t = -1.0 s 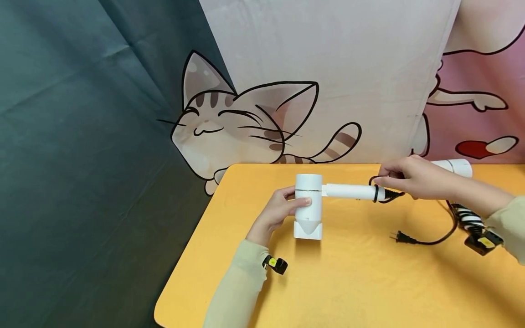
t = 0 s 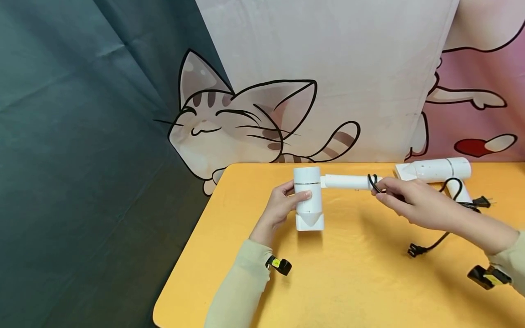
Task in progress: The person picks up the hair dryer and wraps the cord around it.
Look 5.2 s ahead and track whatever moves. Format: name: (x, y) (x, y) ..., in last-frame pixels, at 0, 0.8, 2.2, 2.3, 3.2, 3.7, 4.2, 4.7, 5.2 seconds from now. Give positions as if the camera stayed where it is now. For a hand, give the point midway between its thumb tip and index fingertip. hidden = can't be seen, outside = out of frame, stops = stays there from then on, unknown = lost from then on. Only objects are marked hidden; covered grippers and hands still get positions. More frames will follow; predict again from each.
white hair dryer with black cord: (333, 184) (335, 182) (337, 190) (337, 192) (340, 198) (335, 191) (333, 183) (334, 181) (338, 181)
left hand: (309, 187) (310, 187) (312, 196) (312, 197) (315, 199) (312, 193) (310, 187) (312, 186) (314, 186)
right hand: (378, 199) (375, 216) (385, 202) (386, 200) (385, 189) (380, 187) (374, 188) (372, 200) (370, 204)

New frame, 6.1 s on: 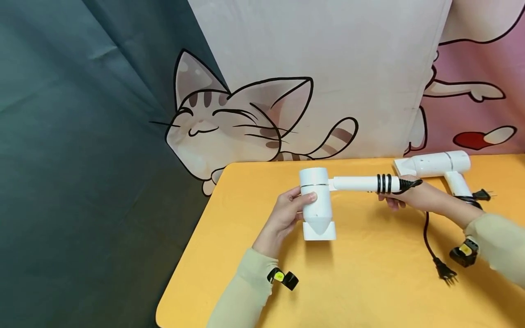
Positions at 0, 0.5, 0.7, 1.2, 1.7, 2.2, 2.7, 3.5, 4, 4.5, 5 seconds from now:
white hair dryer with black cord: (340, 186) (344, 190) (344, 194) (344, 197) (342, 194) (334, 185) (328, 177) (334, 181) (338, 183) (337, 186) (340, 190)
left hand: (316, 192) (318, 196) (318, 197) (319, 200) (318, 194) (312, 188) (306, 183) (310, 188) (314, 190) (313, 193) (314, 197)
right hand: (383, 196) (388, 187) (387, 186) (391, 184) (384, 181) (375, 184) (372, 196) (362, 201) (364, 202) (370, 199) (384, 193)

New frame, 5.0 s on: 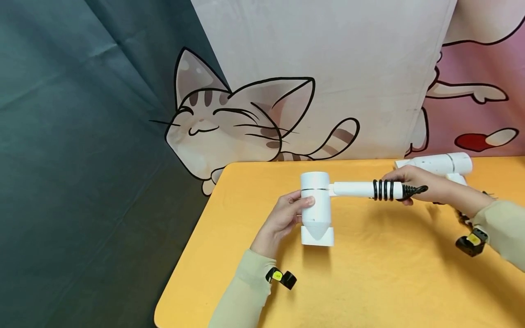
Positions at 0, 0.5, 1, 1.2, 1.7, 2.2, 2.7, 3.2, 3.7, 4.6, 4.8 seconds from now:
white hair dryer with black cord: (341, 190) (345, 193) (347, 193) (348, 193) (348, 187) (343, 180) (342, 178) (343, 177) (343, 177) (351, 199) (353, 205)
left hand: (316, 198) (319, 198) (322, 197) (323, 195) (322, 188) (320, 184) (318, 182) (317, 180) (317, 183) (324, 198) (326, 201)
right hand: (385, 194) (385, 184) (384, 176) (382, 176) (382, 175) (379, 177) (375, 187) (367, 201) (371, 205) (389, 207) (389, 208)

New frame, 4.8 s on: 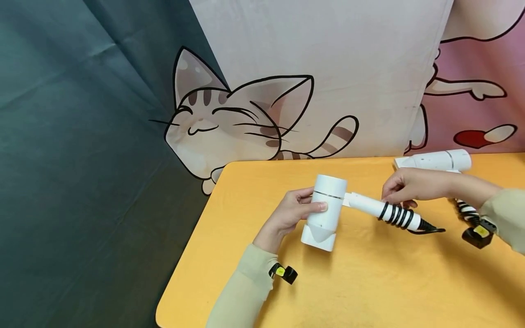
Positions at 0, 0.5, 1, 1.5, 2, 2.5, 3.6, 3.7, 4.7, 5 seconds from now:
white hair dryer with black cord: (353, 202) (352, 204) (351, 202) (352, 201) (360, 196) (367, 190) (372, 180) (372, 179) stops
left hand: (326, 199) (326, 200) (326, 198) (329, 196) (334, 191) (344, 184) (353, 175) stops
right hand: (388, 206) (384, 206) (379, 203) (377, 200) (383, 200) (392, 196) (391, 189) (392, 188) (393, 180) (393, 180)

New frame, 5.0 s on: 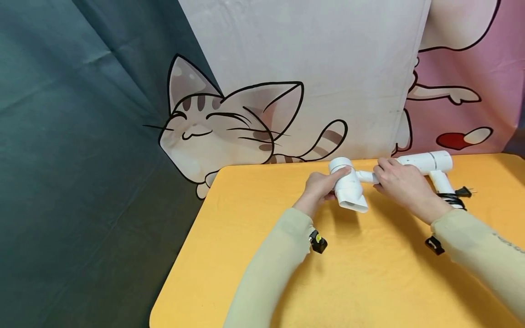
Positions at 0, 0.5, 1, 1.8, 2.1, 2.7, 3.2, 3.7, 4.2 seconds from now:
white hair dryer with black cord: (363, 178) (367, 177) (372, 170) (373, 164) (365, 170) (344, 177) (342, 180) (339, 180) (344, 181)
left hand: (343, 176) (343, 172) (341, 166) (317, 190) (309, 197) (297, 209) (297, 215) (299, 218) (301, 219)
right hand: (379, 180) (383, 182) (375, 182) (373, 181) (367, 188) (343, 191) (340, 195) (340, 196) (348, 194)

